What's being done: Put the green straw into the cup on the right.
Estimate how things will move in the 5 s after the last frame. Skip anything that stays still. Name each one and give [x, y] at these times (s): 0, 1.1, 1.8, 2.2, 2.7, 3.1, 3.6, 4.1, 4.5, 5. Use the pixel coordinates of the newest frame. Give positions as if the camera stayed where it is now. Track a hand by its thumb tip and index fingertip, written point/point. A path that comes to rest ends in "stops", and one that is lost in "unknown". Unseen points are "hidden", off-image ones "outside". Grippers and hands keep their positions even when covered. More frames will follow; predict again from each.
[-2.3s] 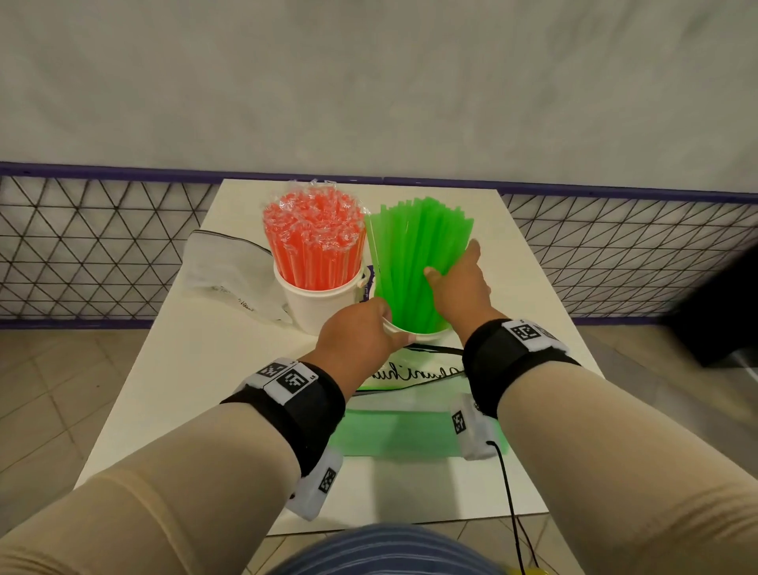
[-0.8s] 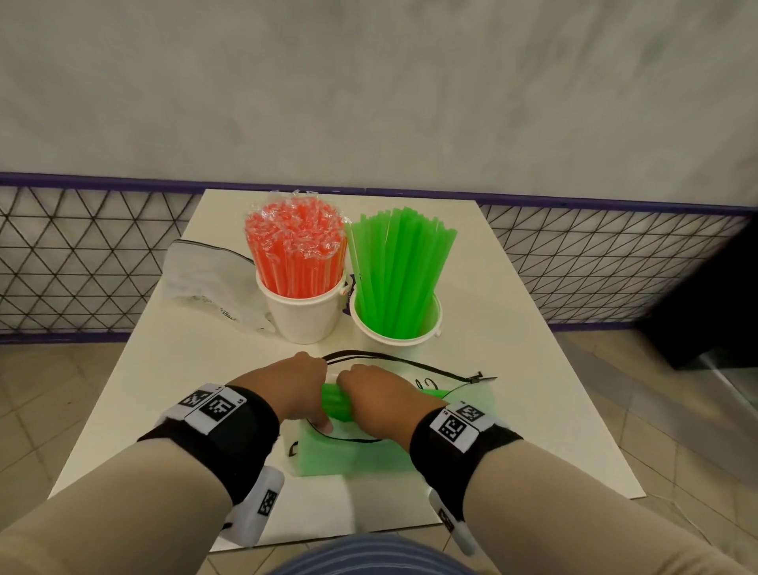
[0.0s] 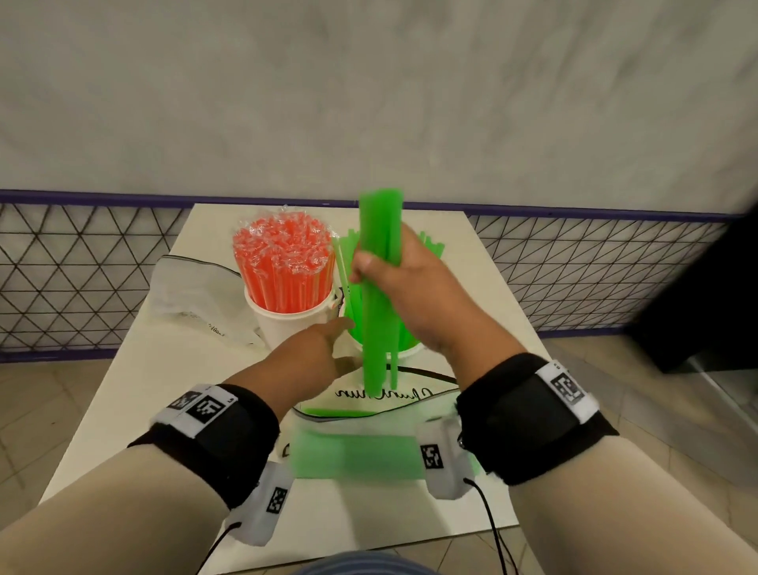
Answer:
translucent printed zip bag: [367, 427] [367, 427] [367, 427] [356, 446] [378, 401] [367, 454] [361, 435] [370, 422] stops
bunch of green straws: [380, 290] [396, 288] hidden hidden hidden hidden hidden hidden hidden hidden
bunch of green straws: hidden hidden hidden hidden [317, 427] [324, 416] [324, 368] [408, 236] [394, 282] hidden
left hand: [362, 361]/[352, 318] [374, 351]/[351, 337] [365, 343]/[351, 331] [305, 402]/[301, 402] [294, 428]/[311, 399] [296, 431]/[312, 383] [311, 407]/[308, 386] [342, 347]/[323, 352] [374, 357]/[353, 343] [380, 360]/[355, 349]
right hand: [358, 248]/[354, 236] [358, 299]/[443, 256] [381, 274]/[437, 242] [331, 396]/[327, 395] [328, 436]/[327, 420] [339, 419]/[335, 410] [323, 376]/[328, 369] [391, 168]/[399, 171] [383, 247]/[396, 254] [407, 272]/[412, 242]

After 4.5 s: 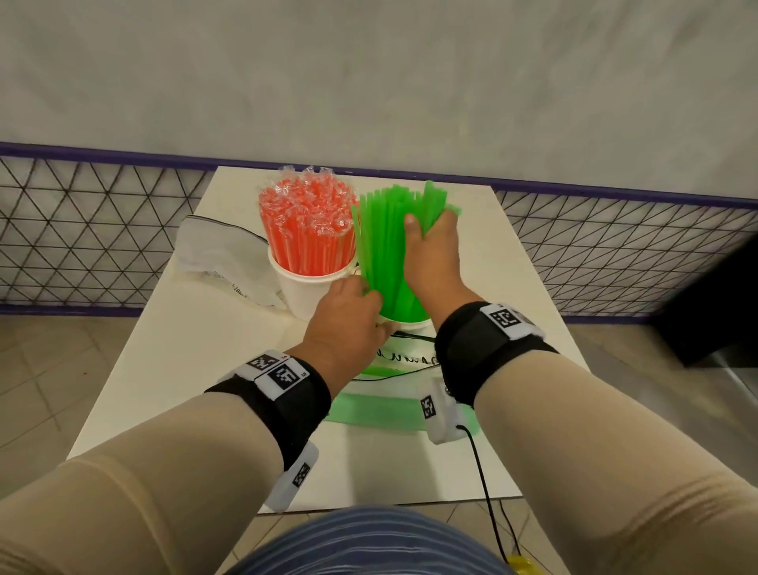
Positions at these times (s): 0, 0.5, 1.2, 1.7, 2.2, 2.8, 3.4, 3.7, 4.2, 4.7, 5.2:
translucent printed zip bag: [388, 385] [388, 385] [369, 404] [375, 419] [373, 406] [382, 392] [382, 392] [382, 392] [382, 392] [350, 418] [360, 418]
bunch of green straws: hidden hidden hidden [348, 382] [353, 367] [432, 228] [399, 254] hidden hidden hidden hidden
left hand: [396, 324]/[374, 310] [401, 327]/[376, 316] [328, 364]/[338, 350] [322, 397]/[342, 342] [332, 396]/[343, 345] [380, 320]/[359, 295] [398, 328]/[370, 318] [398, 328]/[369, 321] [364, 305]/[344, 309] [308, 376]/[320, 357] [310, 408]/[325, 356]
right hand: [411, 212]/[423, 220] [433, 240]/[440, 209] [349, 372]/[354, 368] [347, 412]/[355, 384] [343, 389]/[365, 373] [411, 166]/[419, 174] [381, 259]/[399, 261] [382, 235]/[408, 173] [372, 271]/[357, 260] [350, 424]/[354, 388] [354, 412]/[367, 386]

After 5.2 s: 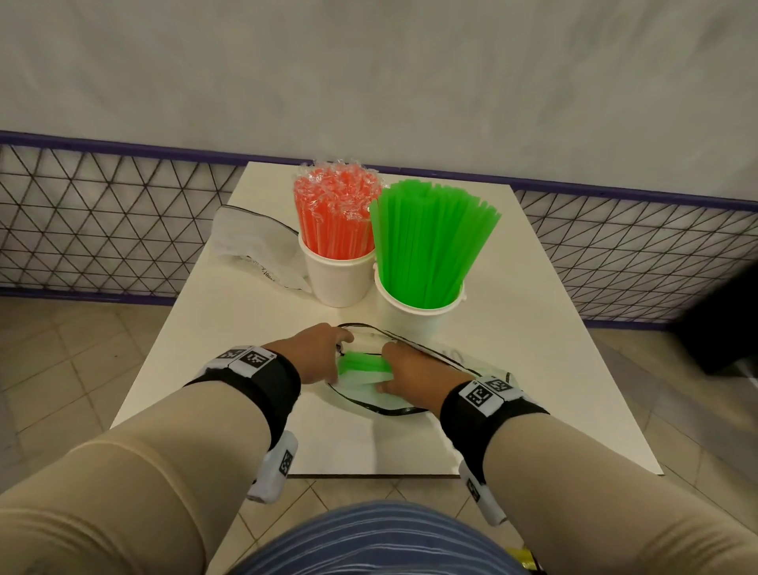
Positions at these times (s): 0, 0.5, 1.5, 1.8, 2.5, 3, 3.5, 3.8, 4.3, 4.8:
translucent printed zip bag: [381, 391] [397, 387] [404, 371] [404, 371] [383, 378] [381, 396] [387, 390] [387, 367] [406, 357] [416, 353]
bunch of green straws: [370, 363] [380, 346] hidden hidden hidden hidden hidden hidden hidden hidden
bunch of green straws: hidden hidden hidden hidden hidden [360, 372] [366, 351] [374, 302] [470, 168] [431, 225]
left hand: [334, 382]/[349, 336] [333, 385]/[339, 349] [401, 303]/[389, 289] [400, 303]/[389, 289] [350, 319]/[339, 340] [326, 358]/[342, 337] [339, 369]/[342, 352] [344, 355]/[341, 342] [385, 307]/[367, 308] [394, 340]/[399, 297]
right hand: [375, 388]/[387, 365] [368, 372]/[380, 358] [402, 221]/[456, 166] [366, 224]/[347, 178] [358, 320]/[357, 331] [360, 382]/[371, 376] [380, 359]/[374, 353] [360, 324]/[369, 309] [460, 109]/[473, 116] [412, 213]/[473, 154]

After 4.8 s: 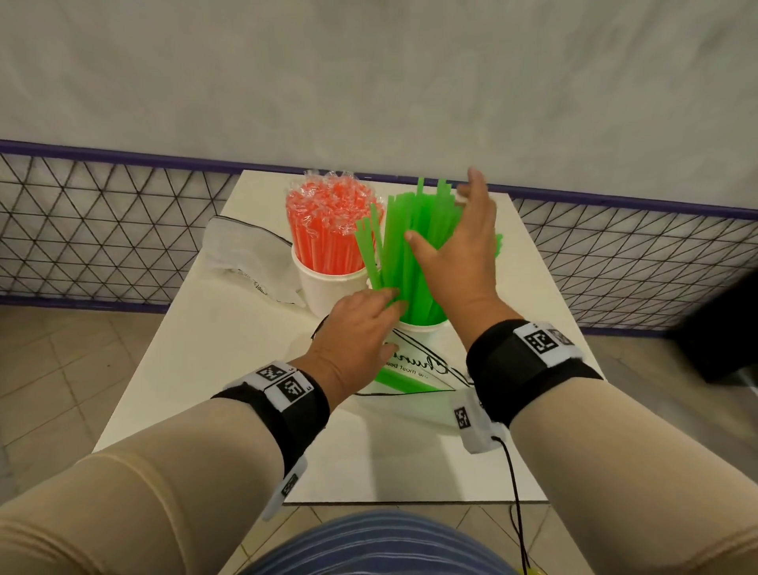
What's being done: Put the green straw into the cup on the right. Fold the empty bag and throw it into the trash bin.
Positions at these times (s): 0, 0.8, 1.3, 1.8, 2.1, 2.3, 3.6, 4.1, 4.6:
translucent printed zip bag: [412, 376] [412, 376] [378, 408] [375, 409] [380, 396] [384, 387] [408, 381] [408, 381] [416, 382]
bunch of green straws: [403, 381] [403, 381] [361, 387] [368, 393] [373, 360] [383, 316] hidden hidden hidden
left hand: [389, 360]/[394, 315] [405, 329]/[401, 310] [327, 382]/[348, 359] [324, 400]/[345, 361] [328, 396]/[332, 363] [340, 391]/[337, 363] [409, 318]/[391, 316] [398, 307]/[391, 305] [335, 365]/[330, 372]
right hand: [407, 230]/[470, 170] [390, 219]/[381, 210] [372, 384]/[371, 372] [387, 390]/[377, 383] [382, 371]/[381, 362] [358, 308]/[364, 298] [414, 231]/[434, 188] [418, 225]/[431, 183] [351, 456]/[345, 367]

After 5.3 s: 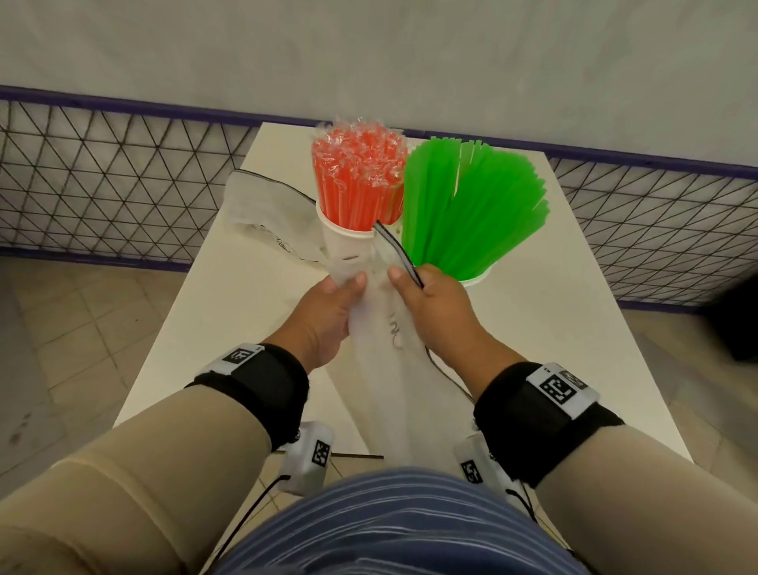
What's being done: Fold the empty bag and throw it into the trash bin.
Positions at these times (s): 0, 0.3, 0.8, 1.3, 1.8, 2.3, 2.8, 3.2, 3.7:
translucent printed zip bag: [391, 344] [396, 297] [392, 268] [407, 288] [409, 306] [373, 301] [375, 326] [374, 354] [391, 362]
left hand: [364, 273]/[373, 267] [356, 228]/[374, 236] [369, 266]/[380, 244] [385, 286]/[390, 245] [390, 295]/[400, 250] [378, 276]/[397, 279] [373, 325]/[381, 308] [354, 364]/[369, 340] [376, 387]/[385, 369]
right hand: [392, 266]/[396, 291] [446, 206]/[441, 215] [435, 261]/[426, 226] [465, 196]/[439, 224] [417, 275]/[400, 247] [371, 271]/[409, 215] [396, 310]/[391, 294] [406, 358]/[388, 330] [410, 330]/[392, 326]

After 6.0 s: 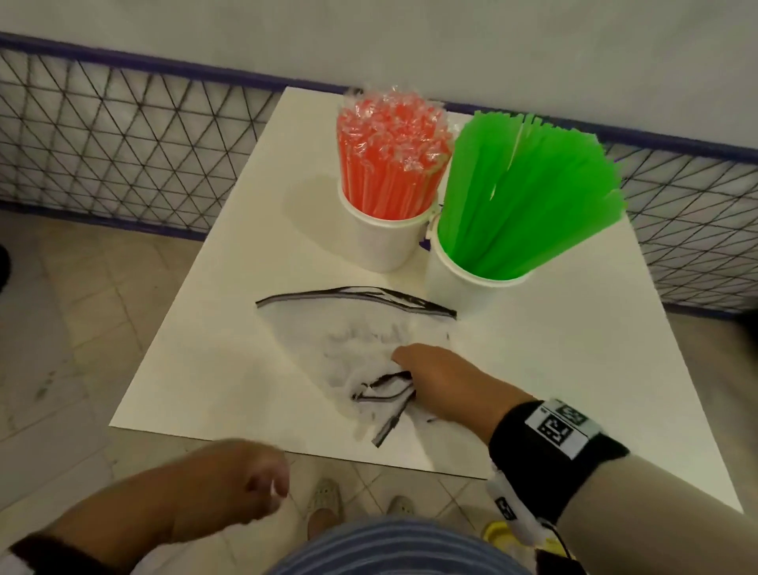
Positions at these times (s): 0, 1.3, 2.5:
translucent printed zip bag: hidden [418, 320] [432, 335]
translucent printed zip bag: hidden [383, 382] [396, 339]

